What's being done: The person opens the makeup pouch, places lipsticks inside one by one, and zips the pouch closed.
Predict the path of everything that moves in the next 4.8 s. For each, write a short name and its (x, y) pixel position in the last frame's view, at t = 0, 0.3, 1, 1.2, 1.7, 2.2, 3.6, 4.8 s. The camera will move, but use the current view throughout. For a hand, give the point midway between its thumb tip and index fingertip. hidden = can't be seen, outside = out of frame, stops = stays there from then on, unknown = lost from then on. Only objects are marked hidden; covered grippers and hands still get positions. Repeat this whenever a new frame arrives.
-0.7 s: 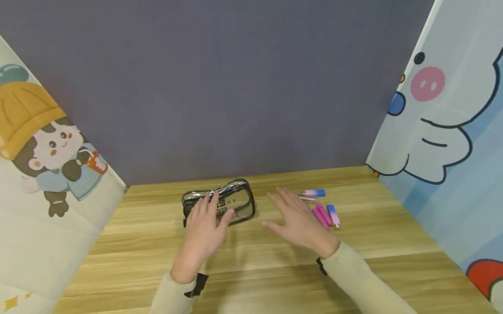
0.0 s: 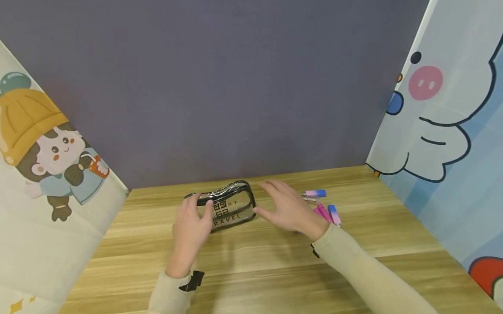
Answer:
clear makeup pouch with black trim: (220, 208) (223, 208) (222, 208) (222, 209) (221, 209) (220, 209) (223, 208) (244, 217)
left hand: (207, 198) (199, 197) (189, 198) (187, 197) (187, 197) (192, 203) (201, 213) (224, 223)
right hand: (258, 197) (254, 195) (239, 189) (234, 191) (227, 190) (227, 192) (235, 191) (254, 201)

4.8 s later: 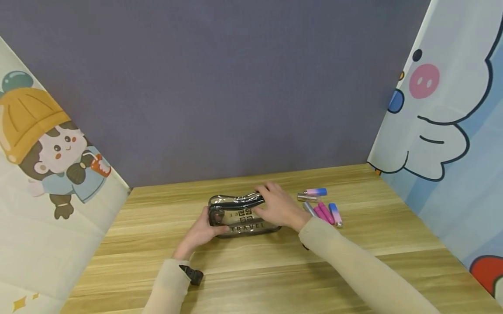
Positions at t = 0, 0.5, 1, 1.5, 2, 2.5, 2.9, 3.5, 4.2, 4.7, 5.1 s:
left hand: (225, 222) (224, 223) (213, 224) (214, 225) (215, 224) (215, 225) (213, 220) (213, 217) (210, 219) (210, 217) (208, 214)

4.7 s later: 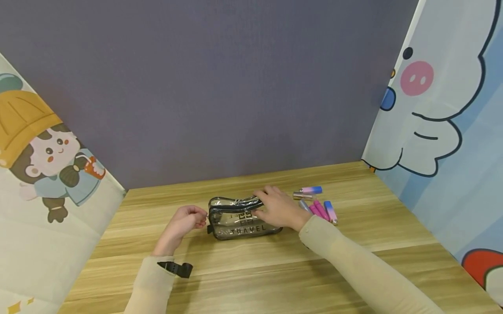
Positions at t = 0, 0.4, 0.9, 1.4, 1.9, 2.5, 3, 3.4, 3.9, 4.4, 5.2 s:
left hand: (205, 218) (204, 215) (205, 212) (206, 209) (206, 207) (209, 203) (211, 203) (213, 201) (216, 200) (220, 199) (225, 199)

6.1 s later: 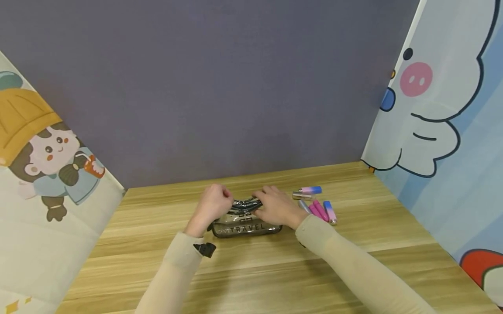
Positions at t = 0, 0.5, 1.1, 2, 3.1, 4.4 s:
left hand: (232, 202) (239, 203) (242, 205) (247, 200) (235, 202) (234, 202)
right hand: (254, 205) (254, 206) (254, 205) (254, 205) (254, 205) (254, 194)

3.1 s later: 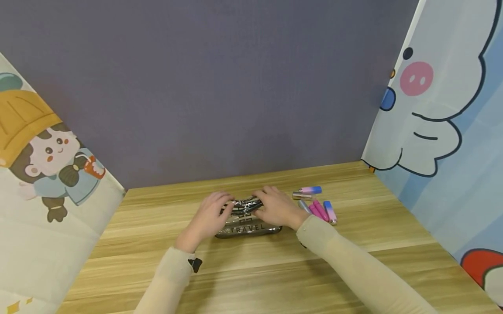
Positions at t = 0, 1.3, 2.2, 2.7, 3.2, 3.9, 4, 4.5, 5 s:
right hand: (254, 205) (253, 194) (246, 209) (250, 209) (248, 208) (249, 208) (249, 207) (251, 202) (254, 198)

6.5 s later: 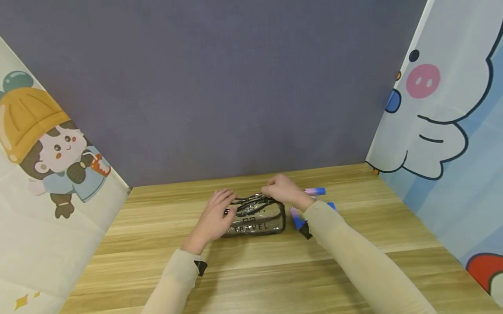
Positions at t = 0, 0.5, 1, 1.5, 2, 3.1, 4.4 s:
right hand: (270, 194) (274, 195) (276, 194) (282, 193) (285, 193) (291, 197) (293, 199)

